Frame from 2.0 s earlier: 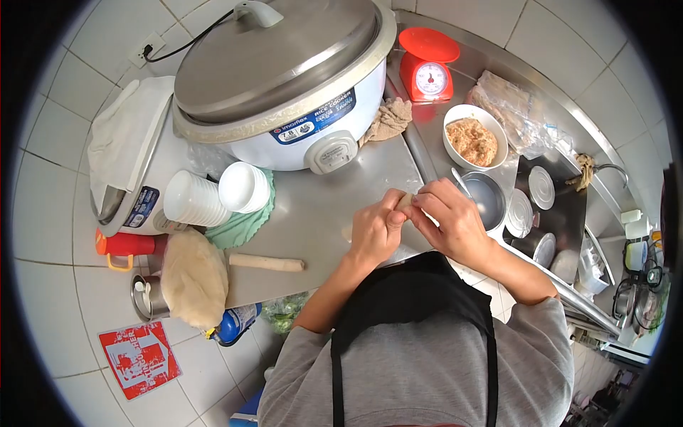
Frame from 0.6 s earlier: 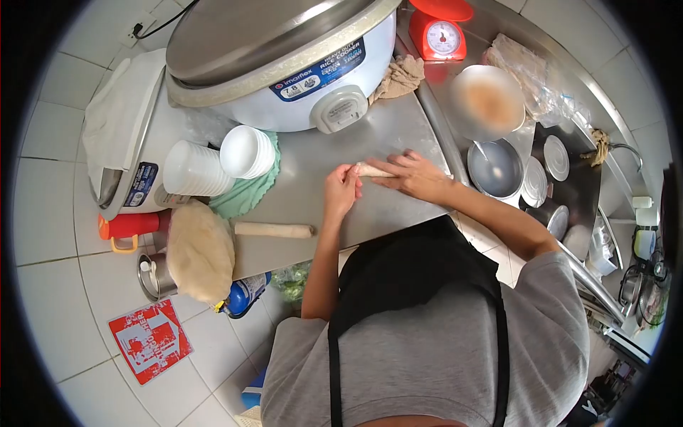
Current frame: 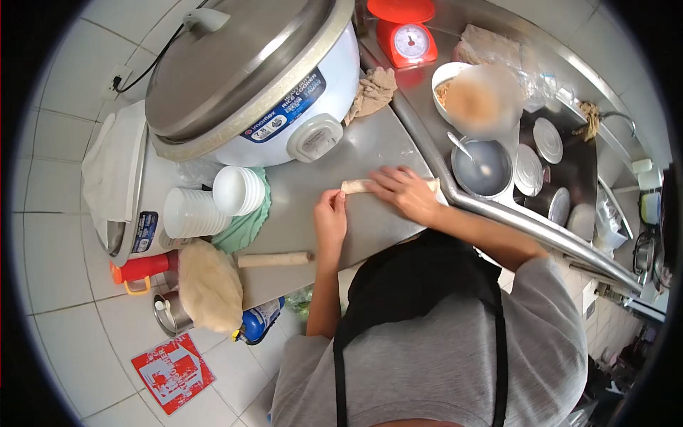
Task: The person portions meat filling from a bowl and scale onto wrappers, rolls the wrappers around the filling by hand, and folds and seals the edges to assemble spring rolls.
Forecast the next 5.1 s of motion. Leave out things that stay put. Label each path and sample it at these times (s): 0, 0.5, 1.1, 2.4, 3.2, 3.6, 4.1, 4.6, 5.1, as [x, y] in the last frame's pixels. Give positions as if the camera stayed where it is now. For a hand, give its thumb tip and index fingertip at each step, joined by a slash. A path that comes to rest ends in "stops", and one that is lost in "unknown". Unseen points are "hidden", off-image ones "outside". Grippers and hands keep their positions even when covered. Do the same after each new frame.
rolled spring roll: [388, 186] [384, 169] [328, 203] [287, 243] stops
thin round spring roll wrapper: [210, 285] [210, 285] [210, 285] [204, 296] [379, 164] [371, 181] [370, 195] [366, 194] [371, 199]
left hand: [341, 193]/[340, 190] [346, 176]/[334, 165] [299, 200]/[291, 190] [175, 331]/[165, 301] [324, 199]/[314, 185] [346, 227]/[321, 208] [337, 221]/[307, 196] [368, 247]/[364, 231] [355, 251]/[356, 242]
right hand: [386, 198]/[369, 182] [409, 182]/[407, 154] [348, 213]/[330, 197] [220, 254]/[197, 221] [418, 134]/[420, 134] [361, 103]/[357, 89] [407, 182]/[423, 168] [403, 202]/[402, 182] [418, 235]/[418, 200]

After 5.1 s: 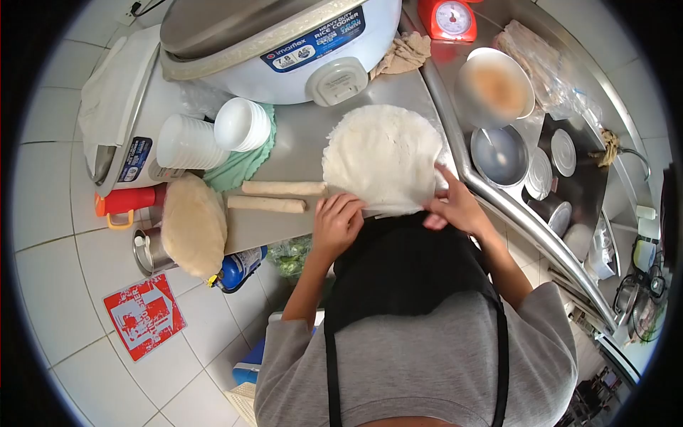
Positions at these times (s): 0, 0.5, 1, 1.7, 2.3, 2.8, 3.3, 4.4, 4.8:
portion of minced meat filling: hidden hidden hidden hidden hidden [483, 68] [489, 73] outside outside
left hand: [357, 208]/[360, 199] [353, 168]/[343, 157] [351, 147]/[335, 122] [392, 175]/[385, 155] [477, 85]/[467, 82] [472, 81]/[468, 81] [474, 82]/[471, 82] [462, 101]/[435, 76] [477, 113]/[458, 90]
right hand: [427, 204]/[432, 169] [418, 141]/[423, 131] [422, 116]/[418, 103] [497, 91]/[504, 78] [473, 80]/[474, 65] [493, 81]/[480, 61] [497, 87]/[490, 69] outside [486, 49]/[478, 40]

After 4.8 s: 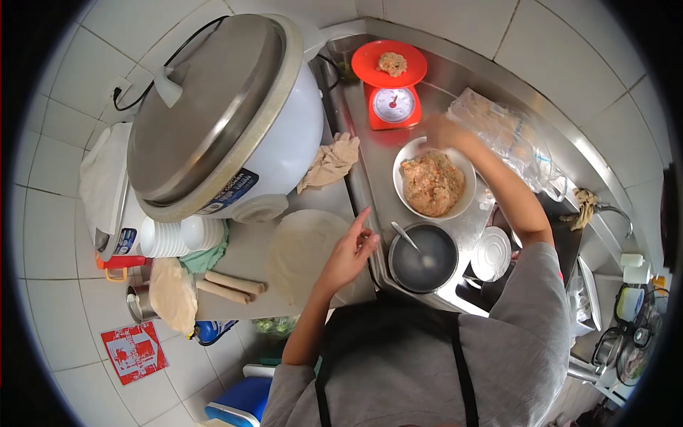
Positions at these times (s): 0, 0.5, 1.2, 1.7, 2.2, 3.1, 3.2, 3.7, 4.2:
portion of minced meat filling: [392, 64] [392, 64] [391, 64] [387, 61] [387, 61] [388, 61] [385, 61] [386, 61] [375, 57]
left hand: [378, 237]/[367, 210] [386, 247]/[381, 218] [367, 246]/[357, 218] [362, 249]/[354, 221] [365, 256]/[359, 228] [354, 259]/[346, 232] [351, 260]/[342, 233] [345, 260]/[336, 234] [341, 262]/[332, 237]
right hand: [420, 141]/[412, 131] [425, 167]/[425, 164] [388, 52]/[396, 48] [411, 83]/[410, 81] [432, 161]/[432, 159] [386, 43]/[386, 41] [382, 50]/[383, 48] [404, 37]/[406, 35] [367, 59]/[373, 55]

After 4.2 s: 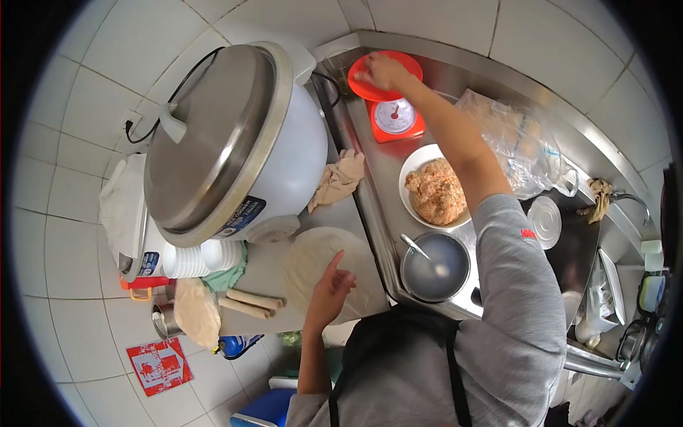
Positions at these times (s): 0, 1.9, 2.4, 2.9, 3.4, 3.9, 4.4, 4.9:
portion of minced meat filling: [369, 70] hidden hidden hidden hidden [409, 421] [360, 349] [329, 295]

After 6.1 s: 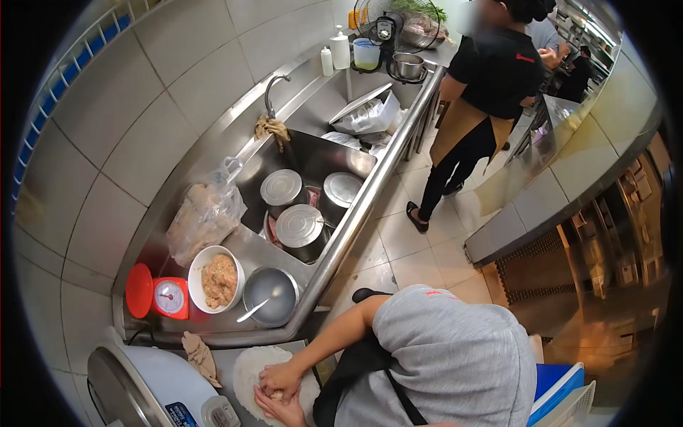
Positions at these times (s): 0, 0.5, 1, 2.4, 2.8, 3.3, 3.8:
portion of minced meat filling: [276, 395] [281, 398] [281, 395] [272, 406] stops
left hand: [294, 392]/[252, 386] [287, 391]/[268, 389] [286, 391]/[270, 390] [292, 391]/[273, 392] [289, 388]/[271, 387] [294, 391]/[276, 391] [302, 405]/[286, 405]
right hand: [291, 403]/[276, 396] [287, 395]/[279, 391] [288, 394]/[280, 390] [287, 383]/[272, 390] [283, 381]/[267, 383] [289, 382]/[274, 385] [290, 377]/[272, 383]

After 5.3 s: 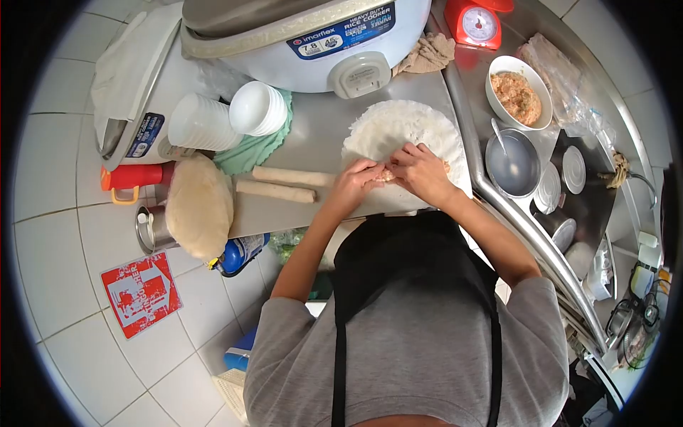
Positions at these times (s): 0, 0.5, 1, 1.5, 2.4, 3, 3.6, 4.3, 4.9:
portion of minced meat filling: [397, 174] [405, 172] [417, 170] [418, 171] [410, 169] [408, 172] [394, 175] [402, 175] [424, 172]
left hand: [384, 189]/[383, 165] [371, 184]/[364, 167] [412, 181]/[412, 162] [435, 178]/[433, 159] [447, 179]/[454, 155] [406, 183]/[401, 165] [385, 187]/[381, 168] [395, 189]/[391, 161] [413, 186]/[414, 165]
right hand: [393, 181]/[393, 169] [385, 183]/[379, 157] [431, 181]/[427, 159] [444, 176]/[438, 158] [467, 185]/[458, 179] [424, 179]/[421, 167] [396, 183]/[392, 169] [410, 186]/[407, 166] [436, 181]/[431, 163]

